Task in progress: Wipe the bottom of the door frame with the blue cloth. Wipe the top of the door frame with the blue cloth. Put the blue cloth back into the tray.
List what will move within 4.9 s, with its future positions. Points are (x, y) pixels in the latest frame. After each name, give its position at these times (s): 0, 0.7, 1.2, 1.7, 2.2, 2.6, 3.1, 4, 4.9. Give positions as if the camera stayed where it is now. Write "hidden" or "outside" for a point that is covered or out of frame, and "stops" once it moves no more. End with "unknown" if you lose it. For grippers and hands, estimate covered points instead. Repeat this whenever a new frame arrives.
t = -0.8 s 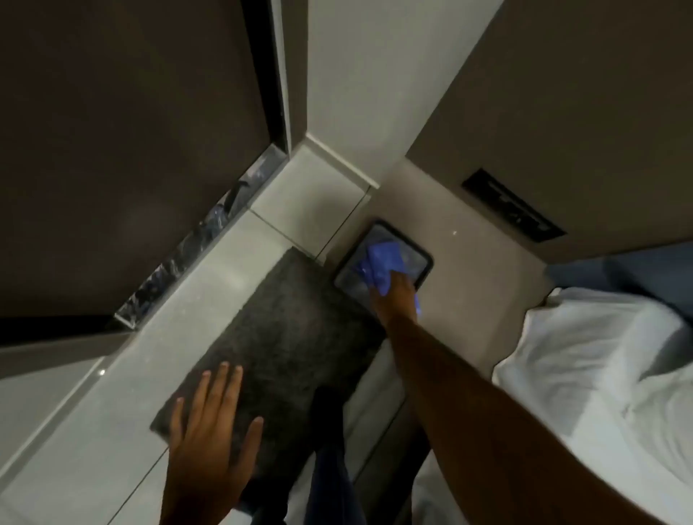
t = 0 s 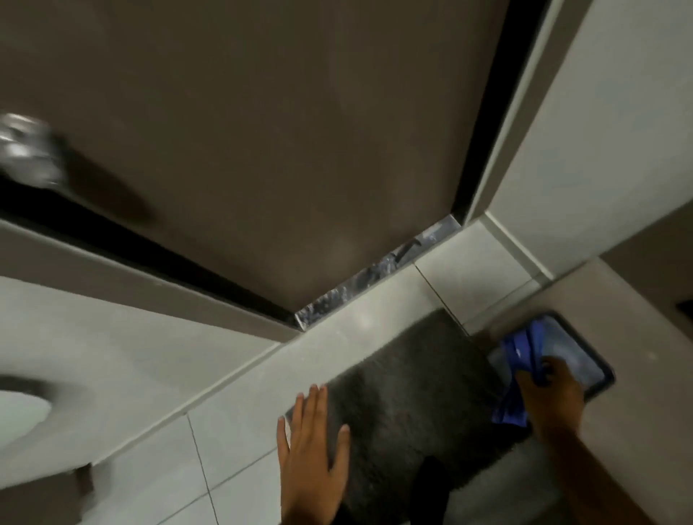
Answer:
blue cloth: (522, 368) hidden hidden outside hidden hidden hidden outside hidden

